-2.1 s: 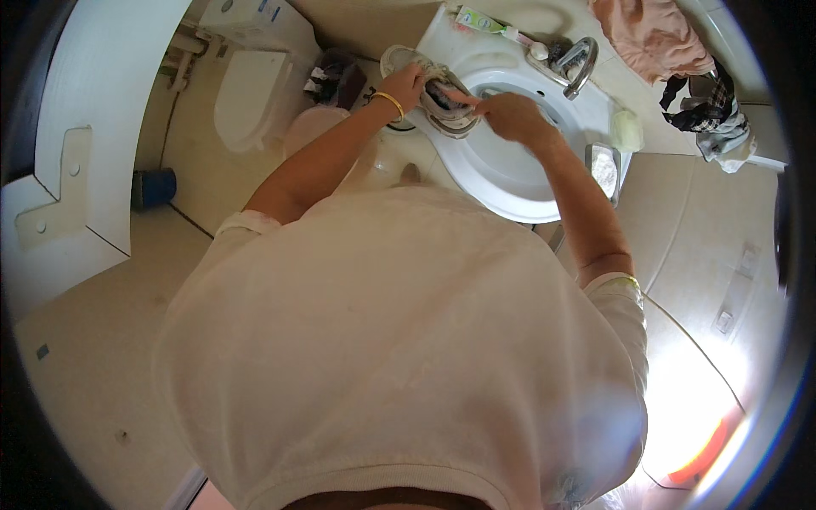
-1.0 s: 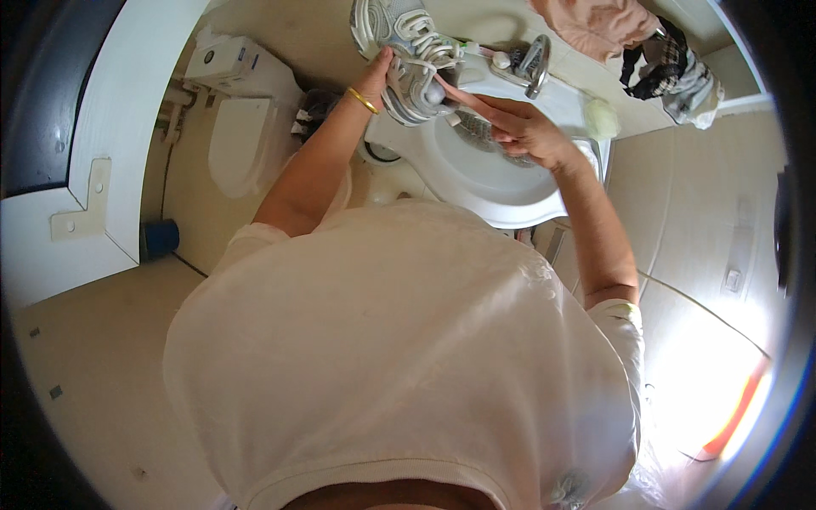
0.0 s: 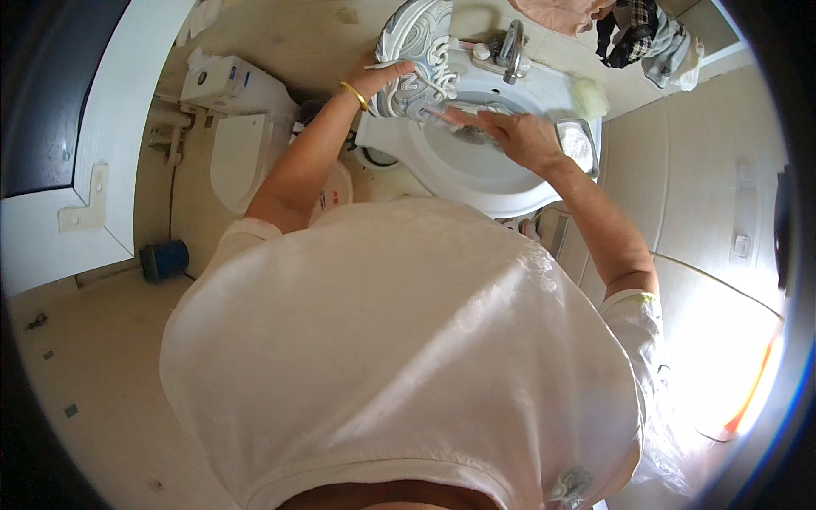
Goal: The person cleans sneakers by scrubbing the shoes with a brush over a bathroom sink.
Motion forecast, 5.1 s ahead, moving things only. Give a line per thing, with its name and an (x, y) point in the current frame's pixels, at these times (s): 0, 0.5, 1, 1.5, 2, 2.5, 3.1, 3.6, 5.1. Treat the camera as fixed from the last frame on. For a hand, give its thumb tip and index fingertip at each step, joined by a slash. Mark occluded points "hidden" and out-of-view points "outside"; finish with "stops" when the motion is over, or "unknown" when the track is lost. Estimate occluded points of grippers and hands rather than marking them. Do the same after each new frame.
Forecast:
white and grey sneaker: (418, 59) (417, 64) (389, 73) (409, 80) (397, 73) (404, 75) (405, 68) (396, 60) (422, 78)
pink scrub brush: (462, 119) (466, 140) (436, 102) (430, 96) (425, 97) (419, 86) (426, 74) (421, 94) (449, 123)
left hand: (411, 63)/(406, 48) (415, 70)/(408, 56) (359, 47)/(391, 53) (368, 57)/(414, 58) (354, 50)/(405, 52) (357, 50)/(407, 46) (362, 45)/(405, 46) (360, 35)/(376, 39) (416, 61)/(408, 65)
right hand: (486, 131)/(478, 112) (485, 138)/(470, 136) (483, 132)/(473, 112) (442, 112)/(429, 87) (446, 111)/(447, 107) (437, 97)/(444, 95) (443, 83)/(450, 78) (440, 110)/(417, 80) (477, 130)/(456, 111)

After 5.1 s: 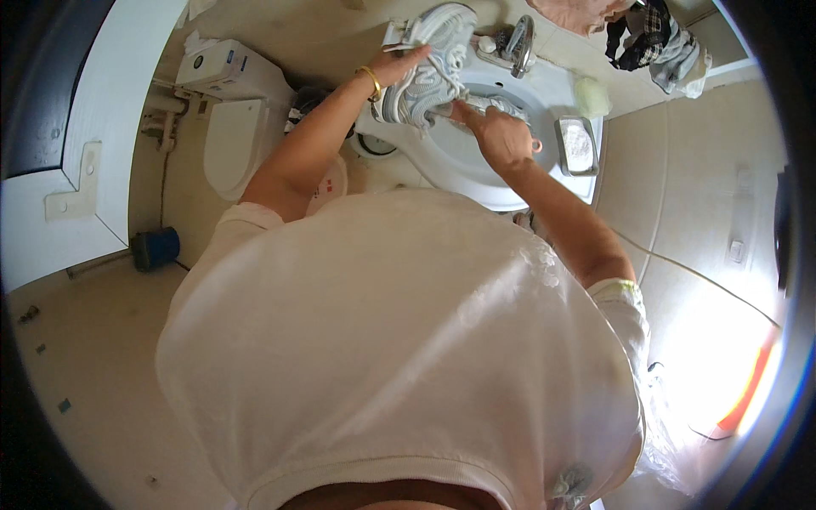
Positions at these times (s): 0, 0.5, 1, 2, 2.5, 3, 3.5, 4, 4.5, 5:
white and grey sneaker: (430, 66) (416, 68) (430, 76) (400, 71) (409, 58) (422, 68) (398, 106) (388, 108) (392, 103) (395, 103)
pink scrub brush: (455, 113) (457, 88) (439, 144) (495, 128) (457, 113) (440, 135) (498, 132) (516, 142) (526, 156) (594, 165)
left hand: (425, 49)/(416, 53) (397, 31)/(406, 49) (419, 58)/(417, 60) (360, 41)/(388, 48) (379, 29)/(396, 38) (412, 51)/(407, 63) (386, 70)/(399, 88) (363, 72)/(357, 80) (371, 99)/(376, 102) (381, 95)/(383, 97)
right hand: (483, 122)/(463, 102) (489, 102)/(468, 79) (452, 146)/(444, 154) (515, 150)/(506, 154) (496, 130)/(488, 108) (453, 136)/(446, 147) (512, 160)/(510, 145) (522, 189)/(524, 163) (543, 190)/(542, 176) (605, 191)/(601, 179)

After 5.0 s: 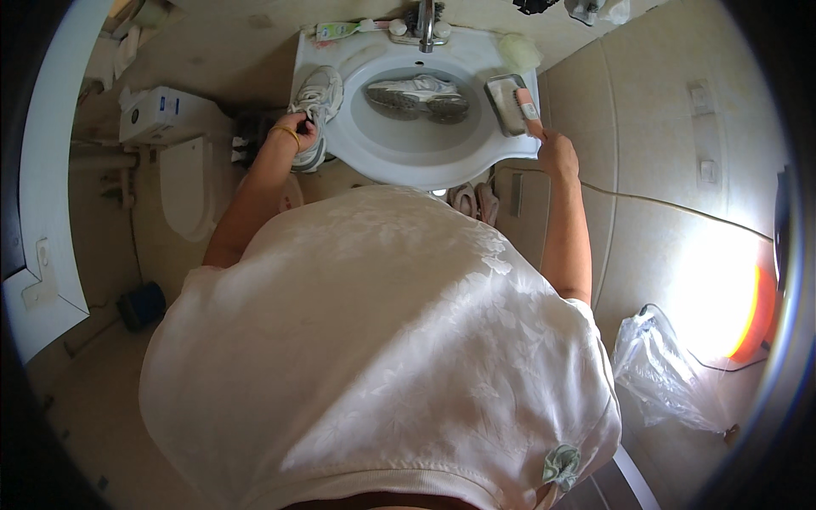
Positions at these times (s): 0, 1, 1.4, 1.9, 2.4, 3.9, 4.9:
white and grey sneaker: (316, 112) (316, 114) (321, 110) (328, 107) (331, 105) stops
pink scrub brush: (530, 116) (534, 115) (411, 129) (347, 114) (334, 115) (338, 114) (353, 70)
left hand: (301, 108)/(303, 110) (300, 107)/(301, 109) (298, 95)/(308, 98) (302, 92)/(315, 90) (305, 101)/(318, 96) stops
right hand: (548, 138)/(542, 127) (541, 142)/(537, 135) (438, 148)/(424, 139) (379, 129)/(371, 121) (369, 127)/(360, 118) (367, 123)/(360, 119) (376, 93)/(369, 83)

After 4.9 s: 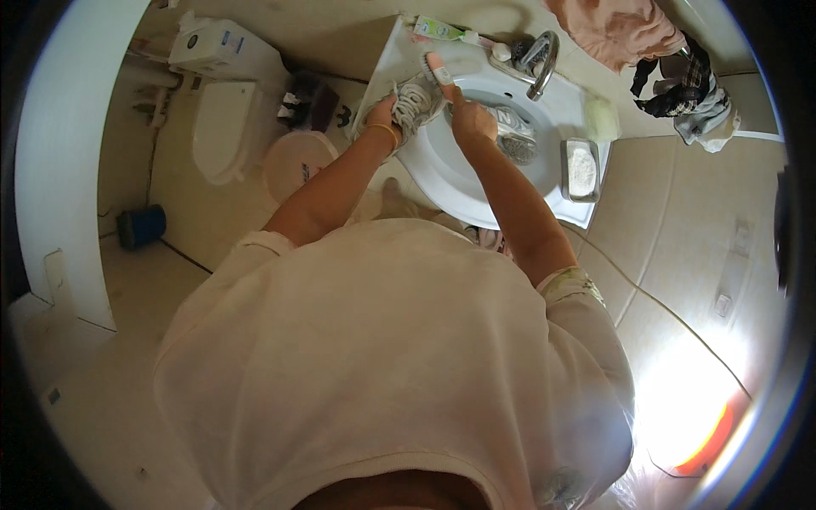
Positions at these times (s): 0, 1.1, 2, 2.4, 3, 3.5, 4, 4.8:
white and grey sneaker: (411, 107) (405, 109) (402, 99) (405, 103) (396, 120) (398, 123) (402, 122) (386, 118)
pink scrub brush: (444, 79) (440, 105) (432, 130) (492, 176) (445, 137) (416, 131) (437, 91) (582, 172)
left hand: (390, 91)/(401, 91) (386, 90)/(400, 91) (376, 79)/(387, 80) (397, 93)/(393, 91) (367, 108)/(374, 104) (370, 110)/(383, 105) (380, 106)/(391, 102) (362, 90)/(375, 96)
right hand: (460, 112)/(455, 98) (456, 133)/(450, 117) (443, 155)/(440, 139) (506, 197)/(501, 192) (470, 171)/(459, 152) (440, 151)/(428, 130) (458, 133)/(447, 110) (586, 190)/(584, 186)

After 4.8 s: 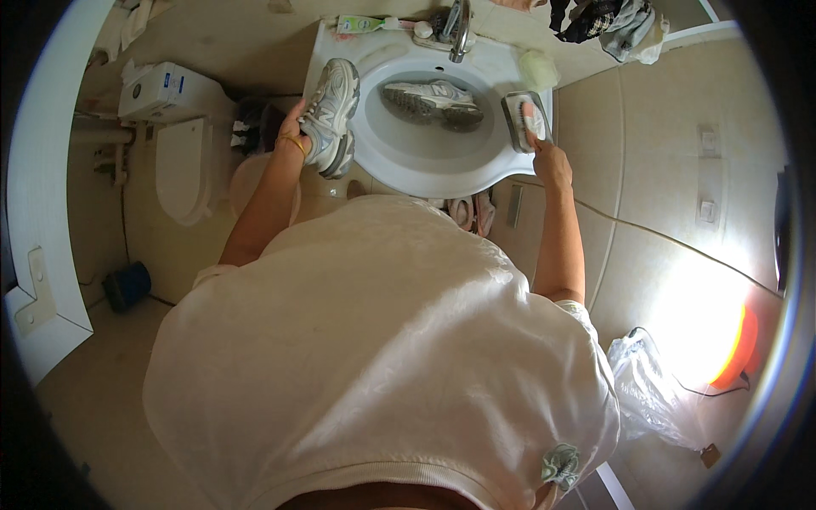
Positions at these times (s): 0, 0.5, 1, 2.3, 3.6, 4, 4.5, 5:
white and grey sneaker: (330, 117) (338, 116) (342, 120) (335, 112) (329, 104) (329, 100) (329, 106) (332, 107)
pink scrub brush: (532, 126) (418, 114) (359, 86) (353, 115) (356, 81) (361, 65) (355, 71) (366, 113)
left hand: (302, 95)/(317, 99) (318, 97)/(328, 96) (324, 102)/(329, 102) (313, 101)/(321, 103) (318, 91)/(319, 96) (324, 87)/(318, 102) (330, 92)/(325, 108) (327, 94)/(320, 110)
right hand: (539, 142)/(537, 139) (437, 140)/(433, 136) (387, 115)/(377, 100) (384, 128)/(374, 111) (370, 111)/(367, 100) (363, 98)/(361, 86) (361, 108)/(360, 86) (371, 130)/(371, 107)

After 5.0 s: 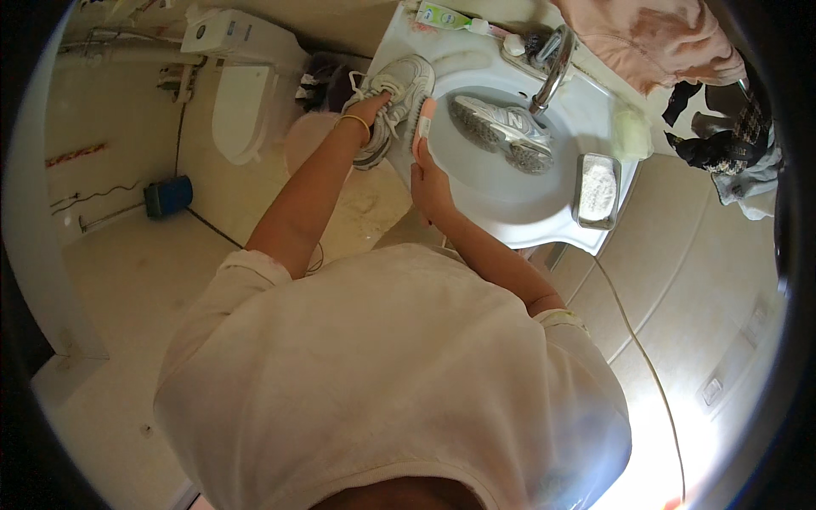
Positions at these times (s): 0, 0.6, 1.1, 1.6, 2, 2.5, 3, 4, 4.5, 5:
pink scrub brush: (422, 129) (442, 69) (441, 106) (423, 94) (439, 58) (422, 100) (412, 92) (423, 66) (418, 100) (426, 72)
left hand: (390, 89)/(381, 100) (396, 85)/(389, 99) (395, 86)/(386, 102) (395, 83)/(392, 98) (390, 79)/(384, 96) (392, 77)/(387, 92) (389, 75)/(386, 91) (392, 77)/(388, 91) (392, 74)/(390, 90) (398, 72)/(395, 87)
right hand: (422, 150)/(429, 124) (435, 111)/(443, 85) (443, 134)/(440, 110) (432, 132)/(426, 100) (428, 95)/(437, 71) (430, 136)/(426, 104) (433, 127)/(421, 92) (434, 116)/(433, 81) (433, 126)/(428, 91) (432, 114)/(434, 77)

